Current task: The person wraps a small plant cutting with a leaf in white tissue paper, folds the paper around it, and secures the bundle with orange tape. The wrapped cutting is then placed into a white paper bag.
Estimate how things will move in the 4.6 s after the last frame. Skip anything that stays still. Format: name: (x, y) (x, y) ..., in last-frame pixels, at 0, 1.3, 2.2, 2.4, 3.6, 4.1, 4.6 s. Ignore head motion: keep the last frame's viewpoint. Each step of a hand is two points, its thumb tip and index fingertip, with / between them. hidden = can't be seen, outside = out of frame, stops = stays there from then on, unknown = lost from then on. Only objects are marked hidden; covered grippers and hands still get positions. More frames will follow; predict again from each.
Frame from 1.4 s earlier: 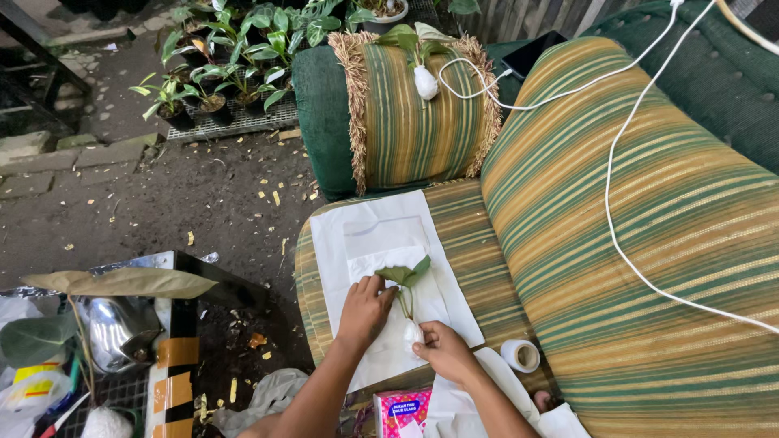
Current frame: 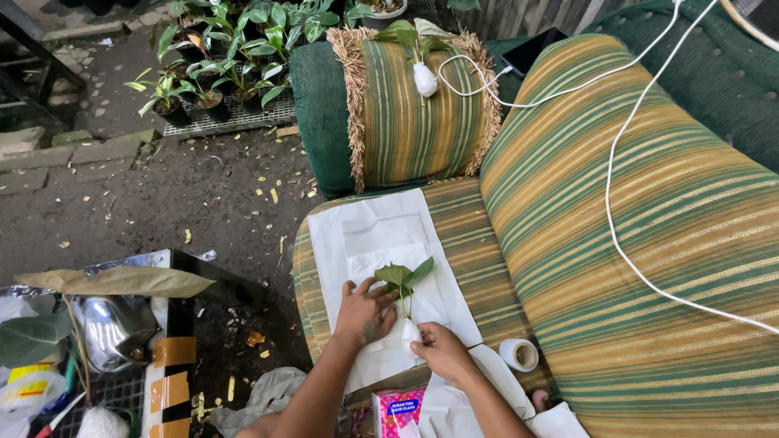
white tissue sheet: hidden hidden hidden hidden outside outside (414, 428)
white paper bag: (475, 395) (475, 395) (475, 395) (470, 409) outside (503, 436) (503, 436)
right hand: (413, 345)/(412, 332) (413, 346)/(415, 327) (415, 348)/(423, 329) (422, 384)/(421, 366) outside outside outside

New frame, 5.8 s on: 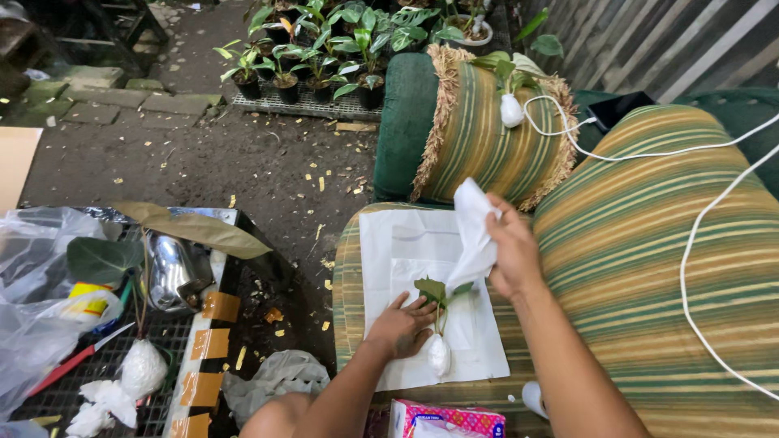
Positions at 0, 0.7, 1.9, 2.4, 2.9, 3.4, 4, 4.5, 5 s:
white tissue sheet: (473, 236) (433, 258) (424, 266) (427, 269) (420, 271) stops
left hand: (427, 333)/(437, 312) (428, 328)/(445, 306) (428, 331)/(429, 319) (430, 330)/(435, 316) (419, 334)/(425, 326) (420, 337)/(421, 320) (427, 323)/(416, 317) (433, 323)/(430, 308) (434, 328)/(433, 315)
right hand: (489, 214)/(484, 198) (461, 248)/(477, 231) (439, 294)/(434, 296) (440, 296)/(438, 302) (438, 297)/(437, 301) (438, 298)/(437, 302) (439, 298)/(439, 303) (439, 297)/(436, 301) (444, 283)/(439, 278)

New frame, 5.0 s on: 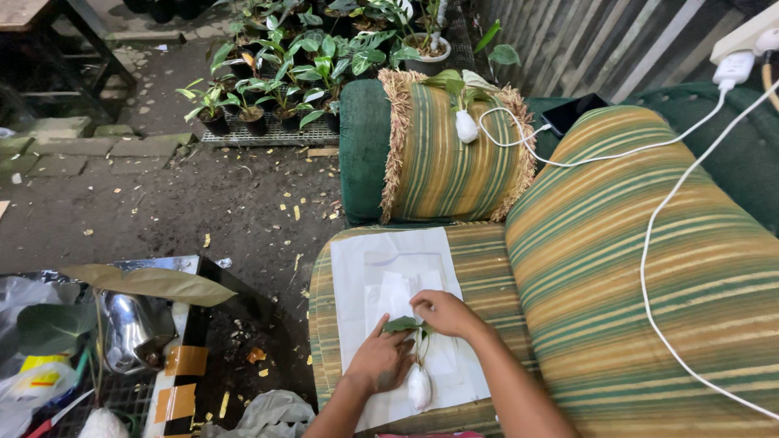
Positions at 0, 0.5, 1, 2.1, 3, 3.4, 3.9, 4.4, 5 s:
right hand: (420, 310)/(415, 304) (447, 310)/(453, 320) (458, 335)/(455, 326) (432, 333)/(431, 329) (440, 328)/(436, 307) (434, 313)/(427, 296) (444, 326)/(439, 310) (443, 334)/(437, 310) (440, 333)/(431, 315)

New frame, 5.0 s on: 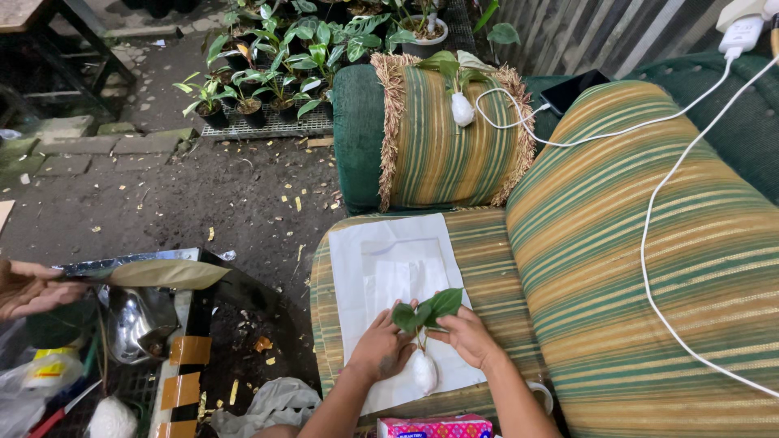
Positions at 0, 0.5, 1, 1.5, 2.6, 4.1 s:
left hand: (412, 348)/(420, 322) (412, 349)/(415, 334) (412, 348)/(415, 331) (413, 347)/(416, 327) (410, 331)/(417, 320) (406, 333)/(419, 312)
right hand: (440, 317)/(431, 299) (430, 316)/(424, 298) (422, 314)/(421, 301) (420, 312)/(421, 301) (423, 313)/(429, 294) outside

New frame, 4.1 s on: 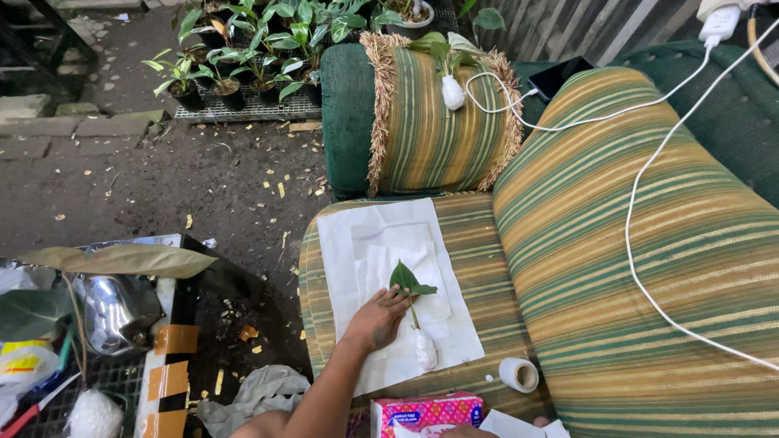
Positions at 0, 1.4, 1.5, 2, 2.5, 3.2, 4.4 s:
white tissue sheet: (422, 432) (372, 246) (360, 255) (400, 264) (397, 261) (398, 265) (401, 272)
left hand: (401, 314)/(412, 294) (406, 312)/(411, 303) (406, 312)/(412, 300) (407, 314)/(414, 305) (403, 315)/(408, 309) stops
right hand: (459, 426)/(440, 413) (393, 236)/(387, 230) (395, 239)/(386, 230) (421, 256)/(425, 251) (429, 281)/(418, 272) (432, 307)/(420, 296) (420, 310)/(408, 284)

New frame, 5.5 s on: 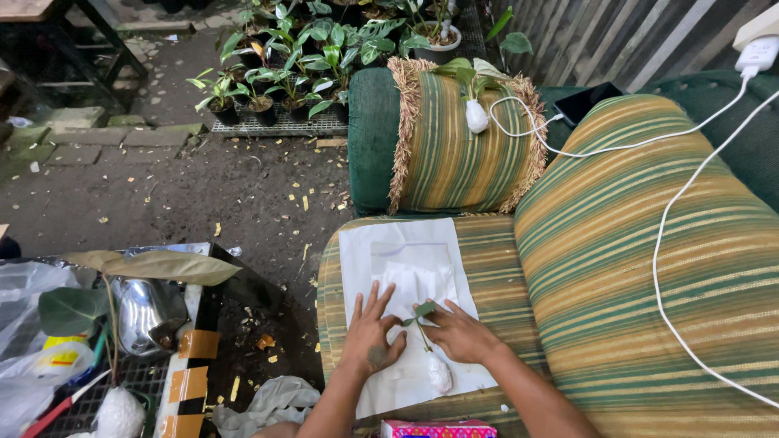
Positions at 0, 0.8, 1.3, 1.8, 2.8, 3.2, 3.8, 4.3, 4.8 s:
left hand: (401, 336)/(399, 326) (397, 341)/(396, 334) (408, 331)/(407, 319) (405, 340)/(412, 320) (406, 341)/(416, 312) (407, 345)/(416, 317) stops
right hand: (440, 341)/(423, 334) (435, 340)/(416, 326) (439, 339)/(417, 327) (433, 341)/(420, 316) (433, 340)/(428, 325) (432, 341)/(429, 309) (425, 318)/(424, 308) (429, 309)/(426, 305) (424, 305)/(426, 301)

